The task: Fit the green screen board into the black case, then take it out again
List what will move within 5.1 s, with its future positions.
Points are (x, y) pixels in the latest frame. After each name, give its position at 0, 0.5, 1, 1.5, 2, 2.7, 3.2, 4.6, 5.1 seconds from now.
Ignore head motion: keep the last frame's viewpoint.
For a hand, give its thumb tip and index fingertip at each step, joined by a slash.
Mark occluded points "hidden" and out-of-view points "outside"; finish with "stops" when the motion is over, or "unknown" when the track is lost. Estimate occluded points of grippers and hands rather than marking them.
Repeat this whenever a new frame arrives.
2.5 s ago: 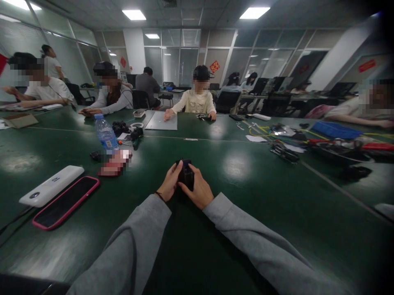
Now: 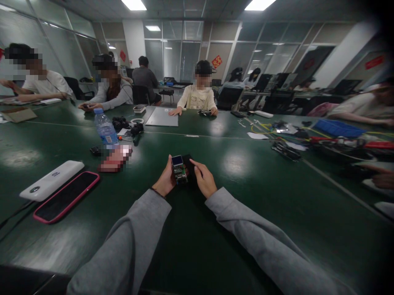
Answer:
green circuit board with small screen: (179, 169) (177, 168) (172, 165) (172, 164) (175, 165) (176, 160) (195, 159) (346, 178) (314, 172)
black plastic case: (190, 167) (193, 169) (194, 167) (321, 183) (335, 190) (335, 190) (335, 190) (335, 190) (317, 183)
left hand: (172, 156)/(185, 162) (170, 155)/(184, 160) (164, 155)/(178, 157) (165, 155)/(178, 157) (166, 155)/(178, 157) (163, 153)/(177, 156) (170, 152)/(186, 153) (169, 154)/(180, 154) (168, 154)/(180, 154)
right hand: (197, 167)/(191, 160) (196, 168)/(194, 161) (195, 172)/(202, 160) (322, 184)/(334, 174) unknown

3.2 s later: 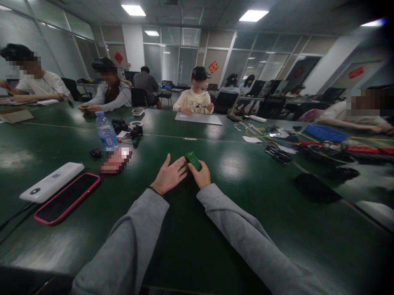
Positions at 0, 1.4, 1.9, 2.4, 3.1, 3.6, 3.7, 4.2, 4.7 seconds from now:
green circuit board with small screen: (193, 161) (331, 179) (303, 173) (276, 168) (185, 175) (187, 175) (187, 176) (188, 174) (184, 173)
black plastic case: (316, 188) (316, 188) (301, 182) (281, 174) (184, 178) (186, 178) (187, 178) (187, 177) (183, 176)
left hand: (171, 154)/(186, 156) (169, 156)/(180, 156) (168, 156)/(180, 157) (169, 157)/(180, 157) (180, 162)/(183, 159) (184, 167)/(184, 160) (184, 167)/(185, 160) (183, 166)/(184, 160) (177, 161)/(180, 159)
right hand: (190, 165)/(195, 161) (318, 179)/(334, 181) unknown

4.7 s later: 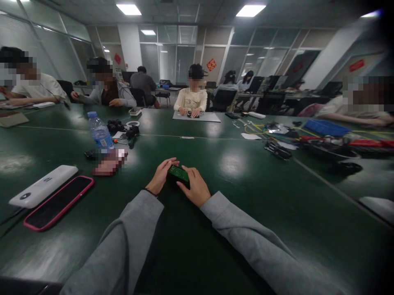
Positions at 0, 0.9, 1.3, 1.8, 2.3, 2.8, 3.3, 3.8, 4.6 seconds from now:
black plastic case: (178, 176) (178, 176) (178, 177) (180, 174) (185, 171) (183, 169) (183, 170) (189, 170) (186, 173)
left hand: (172, 161)/(176, 159) (174, 164)/(177, 159) (174, 164)/(177, 159) (170, 159)/(176, 158) (181, 171)/(183, 163) (181, 170)/(181, 163) (181, 169)/(178, 163) (182, 164)/(182, 166) (171, 160)/(187, 165)
right hand: (180, 182)/(182, 166) (180, 183)/(181, 172) (181, 183)/(180, 172) (184, 177)/(185, 169) (193, 167)/(186, 171) (191, 166)/(183, 169) (178, 182)/(191, 164) (185, 177)/(191, 166) (183, 178)/(189, 167)

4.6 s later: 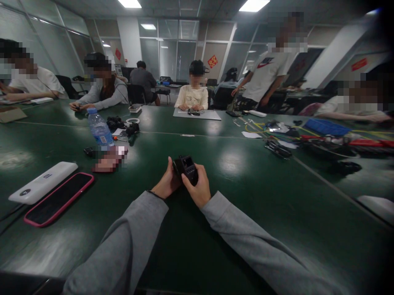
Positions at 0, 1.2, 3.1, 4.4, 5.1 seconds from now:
green circuit board with small screen: (178, 170) (179, 170) (180, 166) (181, 165) (190, 161)
black plastic case: (188, 170) (198, 165) (337, 185) stops
right hand: (184, 176)/(190, 165) (194, 170)/(200, 160) unknown

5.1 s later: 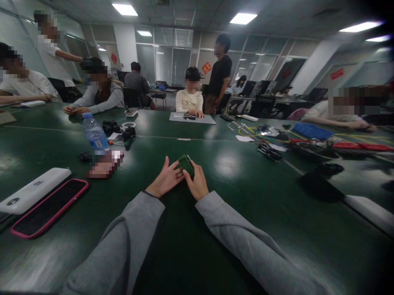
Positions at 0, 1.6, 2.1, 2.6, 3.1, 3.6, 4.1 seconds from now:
green circuit board with small screen: (186, 165) hidden hidden hidden (180, 173) (184, 169) (184, 169)
black plastic case: (321, 188) (321, 188) (251, 182) (208, 178) (179, 175) (184, 171) (183, 170)
left hand: (169, 157)/(186, 159) (172, 160)/(182, 159) (174, 161)/(182, 160) (173, 160)/(179, 158) (174, 163)/(175, 158) stops

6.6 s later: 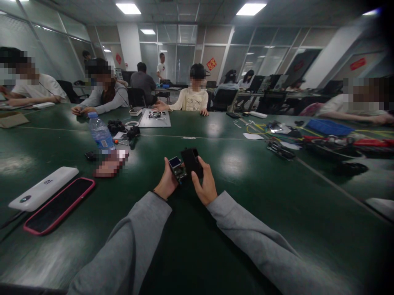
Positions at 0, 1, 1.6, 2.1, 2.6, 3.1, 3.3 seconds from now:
left hand: (168, 159)/(183, 162) (170, 158)/(183, 161) (167, 157)/(181, 159) (172, 158)/(184, 162) (168, 157)/(182, 160) (164, 158)/(176, 157) (164, 158)/(176, 157)
right hand: (194, 174)/(199, 158) (200, 167)/(201, 158) (195, 172)/(200, 162) stops

